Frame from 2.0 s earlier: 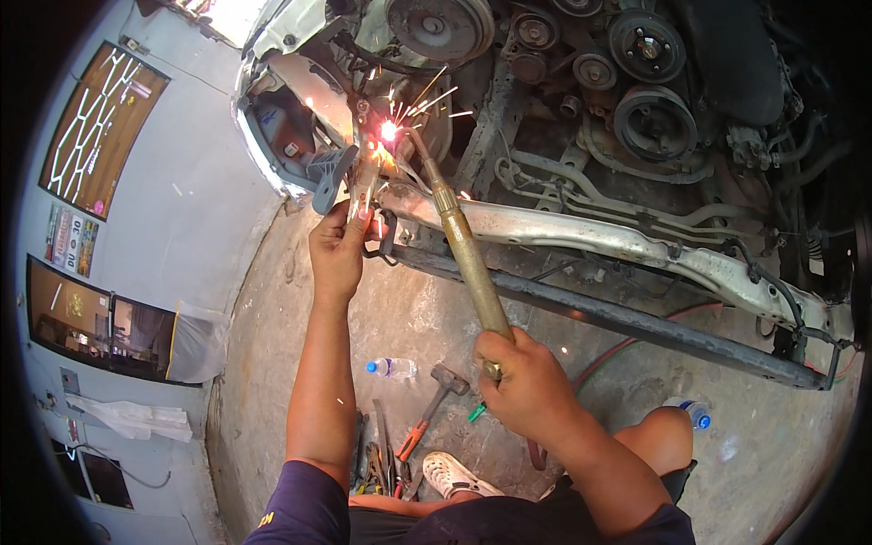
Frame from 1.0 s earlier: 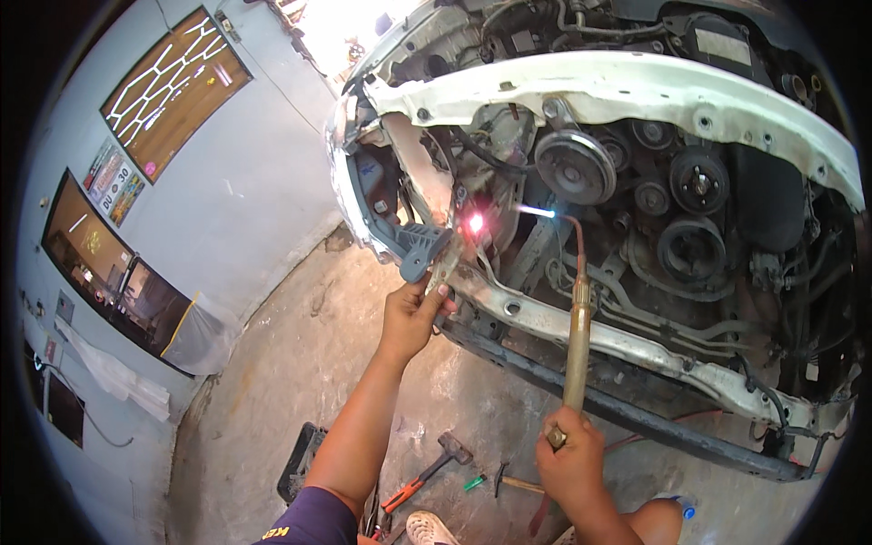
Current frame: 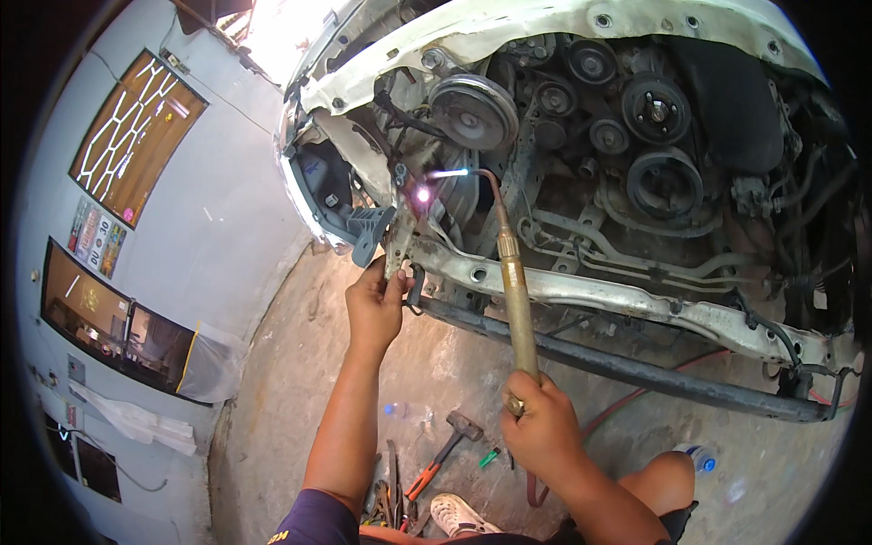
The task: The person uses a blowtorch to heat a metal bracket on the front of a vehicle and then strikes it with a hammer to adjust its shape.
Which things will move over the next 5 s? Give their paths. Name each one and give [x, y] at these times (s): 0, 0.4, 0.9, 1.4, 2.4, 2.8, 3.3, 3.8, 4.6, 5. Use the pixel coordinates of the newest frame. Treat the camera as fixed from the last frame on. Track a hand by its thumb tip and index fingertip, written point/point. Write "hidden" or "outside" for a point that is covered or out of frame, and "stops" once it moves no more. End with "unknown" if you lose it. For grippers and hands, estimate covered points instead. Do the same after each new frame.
brass gas welding torch: [514, 281] [463, 276] [468, 273] [500, 287] [580, 297] [522, 292] [523, 287] [494, 280] [467, 275] [465, 276]
left hand: [399, 273]/[394, 252] [399, 272]/[395, 257] [403, 274]/[398, 256] [399, 314]/[383, 298] [417, 463]/[419, 464] [392, 445]/[392, 440] [286, 340]/[293, 321] [348, 213]/[359, 195] [353, 204]/[362, 186] [352, 203]/[360, 185]
right hand: [508, 408]/[512, 398] [488, 407]/[485, 390] [494, 407]/[492, 391] [514, 401]/[509, 388] [569, 415]/[570, 414] [516, 424]/[515, 414] [516, 405]/[515, 394] [500, 410]/[500, 398] [484, 402]/[482, 388] [485, 403]/[483, 389]

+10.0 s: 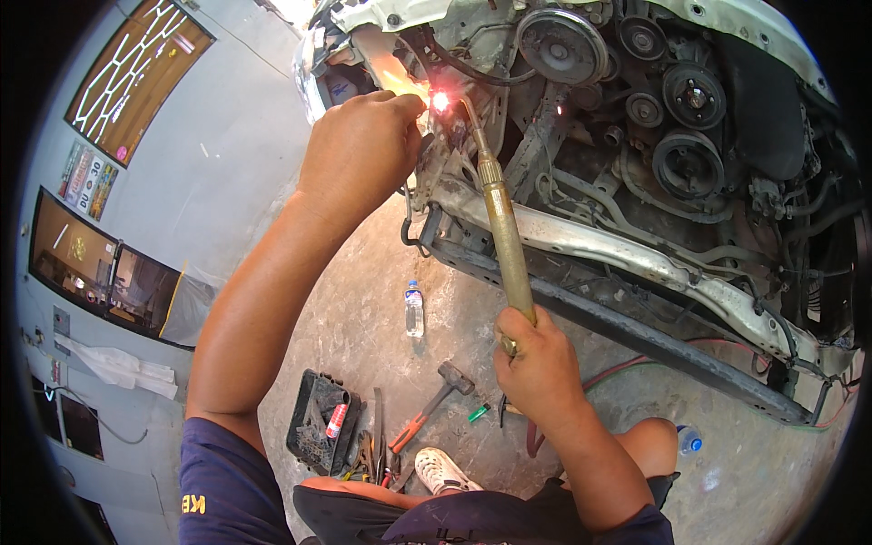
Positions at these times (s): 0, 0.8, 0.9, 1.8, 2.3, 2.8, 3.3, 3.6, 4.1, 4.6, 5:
brass gas welding torch: [500, 213] [502, 212] [502, 212] [500, 213] [500, 213] [500, 214] [500, 214] [500, 214] [500, 215] [521, 214] [493, 230]
left hand: [404, 125]/[412, 111] [407, 129]/[414, 114] [407, 129]/[415, 114] [408, 134]/[415, 119] [409, 136]/[416, 120] [406, 138]/[409, 126] [408, 139]/[407, 132] [408, 137]/[411, 126] stops
right hand: [504, 348]/[505, 333] [507, 345]/[509, 334] [507, 345]/[509, 334] [503, 347]/[505, 330] [503, 347]/[506, 330] [504, 346]/[505, 331] [503, 348]/[505, 331] [502, 348]/[506, 332] [502, 349]/[505, 333] [510, 355]/[516, 340] [496, 366]/[502, 348]

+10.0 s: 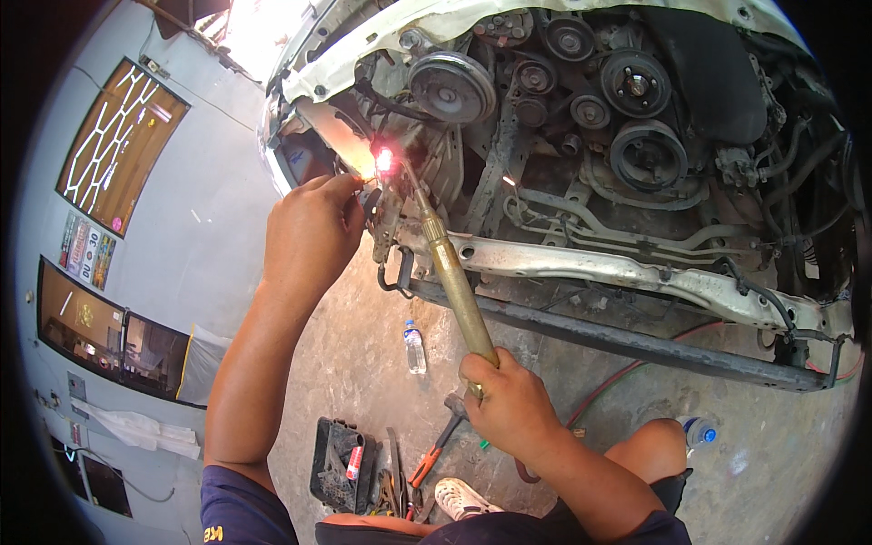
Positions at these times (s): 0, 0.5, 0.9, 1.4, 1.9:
brass gas welding torch: [447, 266] [448, 265] [449, 268] [466, 263] [520, 409]
thin metal filler wire: [372, 178] [371, 178] [368, 177] [350, 183] [386, 425]
left hand: [350, 203]/[355, 184] [350, 202]/[355, 184] [348, 202]/[351, 186] [320, 233]/[325, 208] [373, 428]/[376, 425]
right hand: [474, 396]/[469, 376] [475, 395]/[470, 376] [477, 395]/[479, 383] [484, 397]/[484, 382] [556, 485]/[544, 442]

